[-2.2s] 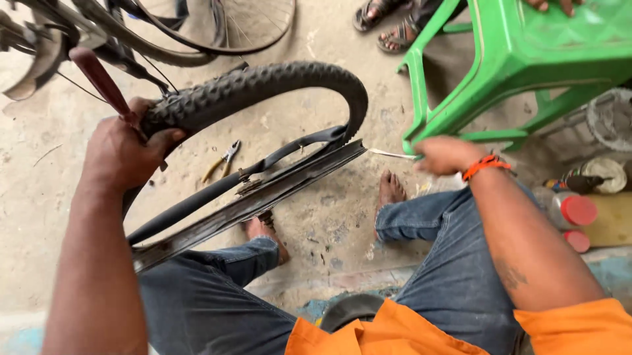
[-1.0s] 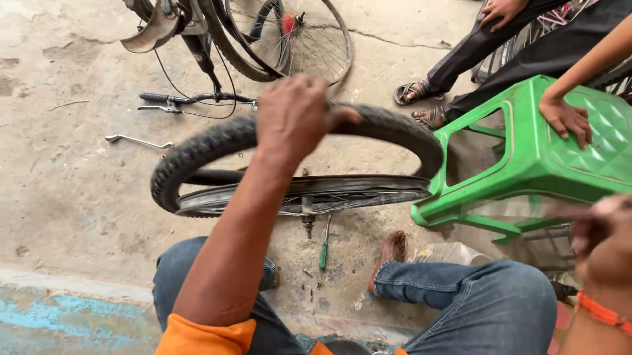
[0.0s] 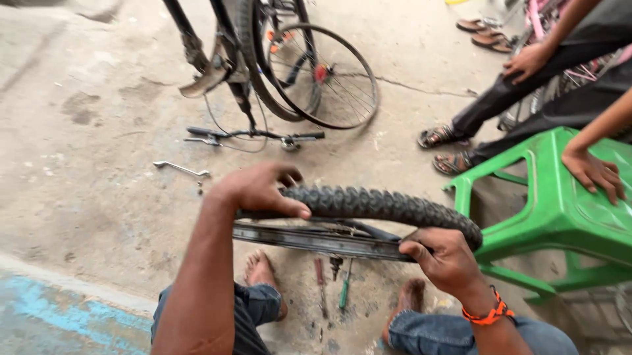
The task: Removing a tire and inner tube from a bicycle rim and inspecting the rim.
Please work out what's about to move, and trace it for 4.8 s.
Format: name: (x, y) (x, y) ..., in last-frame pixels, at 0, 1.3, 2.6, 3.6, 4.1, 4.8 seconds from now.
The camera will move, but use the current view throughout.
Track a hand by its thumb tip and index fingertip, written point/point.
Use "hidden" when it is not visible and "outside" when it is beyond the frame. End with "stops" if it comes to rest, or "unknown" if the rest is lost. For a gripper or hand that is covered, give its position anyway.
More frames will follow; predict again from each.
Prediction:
black knobby tire with inner tube: (355, 212) (286, 117) stops
worn silver spoked wheel rim: (331, 242) (377, 248) (377, 218) (365, 219) (370, 225) (345, 216)
rubber rim strip: hidden hidden (403, 232) (405, 246) (394, 251) (392, 244)
left hand: (305, 217)/(296, 176) (306, 126)/(274, 113) (387, 165)/(380, 170) (382, 165)/(375, 169) (391, 181)/(376, 172) (349, 195)/(344, 176)
right hand: (402, 245)/(405, 244) (422, 252)/(439, 245) (398, 258)/(401, 254) (421, 244)/(426, 241) (419, 227)/(400, 231) (405, 276)/(403, 280)

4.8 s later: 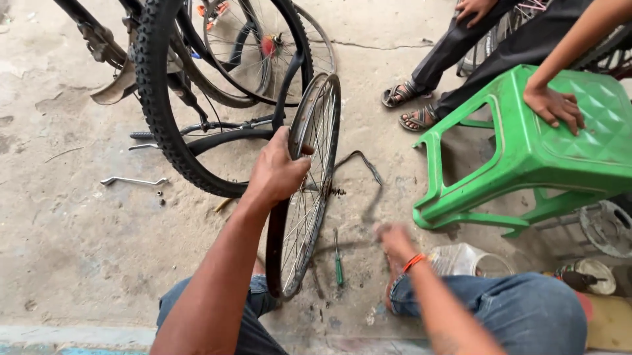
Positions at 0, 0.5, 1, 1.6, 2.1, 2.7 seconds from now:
worn silver spoked wheel rim: (306, 185) (315, 150) (347, 160) (347, 158) (359, 196) (365, 224)
rubber rim strip: (363, 202) (528, 79) (512, 95) (493, 114) (411, 157) (411, 157)
left hand: (307, 162)/(298, 143) (310, 150)/(310, 129) (346, 159)/(345, 140) (366, 151)/(346, 136) (353, 191)/(355, 195) (350, 250)/(339, 190)
right hand: (380, 230)/(378, 234) (583, 45)/(569, 60) unknown

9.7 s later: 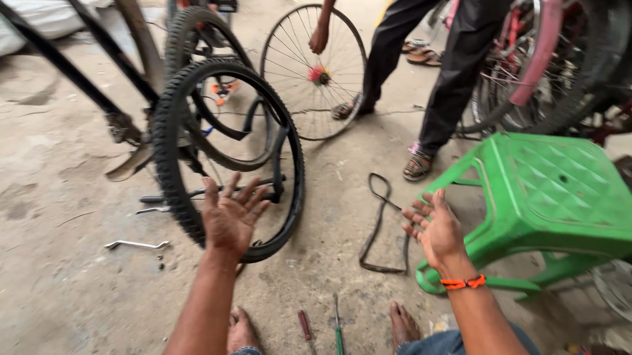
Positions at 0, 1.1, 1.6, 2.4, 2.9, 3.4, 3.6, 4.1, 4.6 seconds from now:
dark spoked wheel rim with red and yellow hub brush: (316, 75) (316, 75) (316, 75) (366, 189) (349, 204) (323, 235) (323, 240) (327, 241) (327, 214)
left hand: (205, 181)/(240, 173) (190, 176)/(205, 177) (239, 179)/(240, 178) (308, 190)/(315, 188) (315, 194)/(312, 182) (310, 219)/(293, 187) (311, 223)/(298, 193) (329, 225)/(308, 189) (315, 220)/(298, 194)
right hand: (441, 192)/(424, 196) (530, 194)/(485, 196) (496, 181)/(450, 183) (373, 223)/(383, 213) (338, 286)/(342, 254) unknown

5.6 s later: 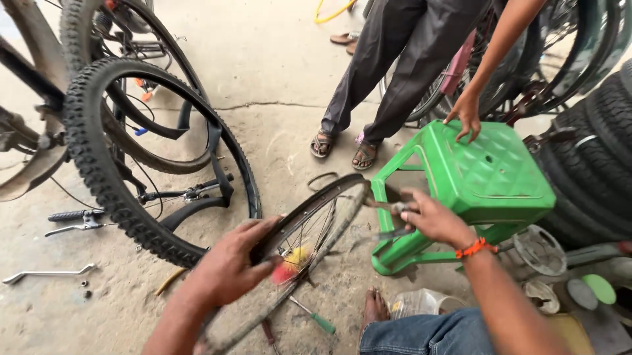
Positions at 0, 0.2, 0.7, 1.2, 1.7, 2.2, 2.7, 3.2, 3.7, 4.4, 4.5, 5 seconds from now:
rubber rim strip: (380, 205) (395, 248) (383, 257) (395, 263) (377, 262) (358, 266) (344, 271) (326, 292) (321, 280) (337, 256) (332, 259) (320, 267)
dark spoked wheel rim with red and yellow hub brush: (288, 264) (289, 270) (281, 288) (293, 300) (298, 298) (295, 309) (301, 317) (278, 299) (289, 301) (295, 290) (296, 294) (290, 295)
left hand: (281, 259)/(282, 210) (250, 259)/(257, 227) (247, 273)/(239, 257) (254, 332)/(254, 279) (226, 346)/(227, 327) (256, 322)/(260, 309) (239, 320)/(233, 315) (215, 333)/(215, 282) (216, 350)/(215, 284) (193, 349)/(193, 319) (179, 339)/(191, 320) (209, 344)/(213, 290)
right hand: (403, 215)/(400, 192) (416, 229)/(408, 206) (410, 217)/(414, 203) (438, 211)/(438, 206) (435, 201)/(444, 197) (413, 200)/(414, 192) (393, 210)/(391, 198) (361, 236)/(357, 221) (373, 222)/(371, 205) (381, 219)/(381, 200) (383, 219)/(382, 201) (376, 226)/(375, 206)

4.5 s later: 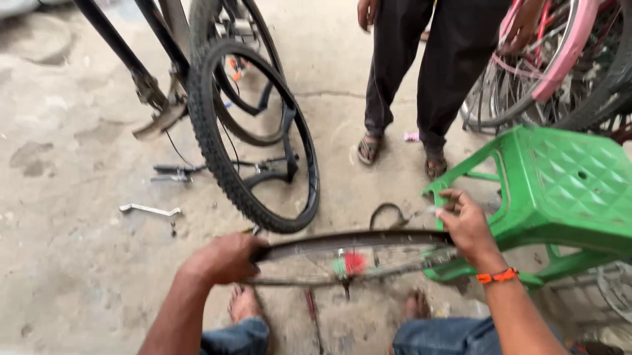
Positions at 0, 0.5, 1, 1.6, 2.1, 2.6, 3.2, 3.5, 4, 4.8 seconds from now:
rubber rim strip: (397, 217) (395, 218) (391, 227) (400, 232) (369, 244) (364, 238) (325, 284) (343, 263) (336, 249) (314, 290)
dark spoked wheel rim with red and yellow hub brush: (348, 259) (344, 257) (339, 269) (336, 283) (335, 280) (346, 290) stops
left hand: (252, 269)/(262, 258) (276, 277)/(284, 237) (313, 285)/(317, 249) (341, 296)/(338, 281) (365, 296)/(379, 254) (342, 248)/(327, 239) (271, 271)/(253, 274) (270, 203)/(255, 219) (238, 230)/(224, 239) (226, 279)/(222, 277)
right hand: (439, 211)/(441, 194) (432, 214)/(434, 196) (435, 217)/(435, 198) (450, 207)/(453, 200) (383, 259)/(386, 247) (398, 260)/(400, 248) (391, 318)/(387, 290) (408, 287)/(398, 256) (455, 266)/(438, 243) (407, 314)/(387, 301)

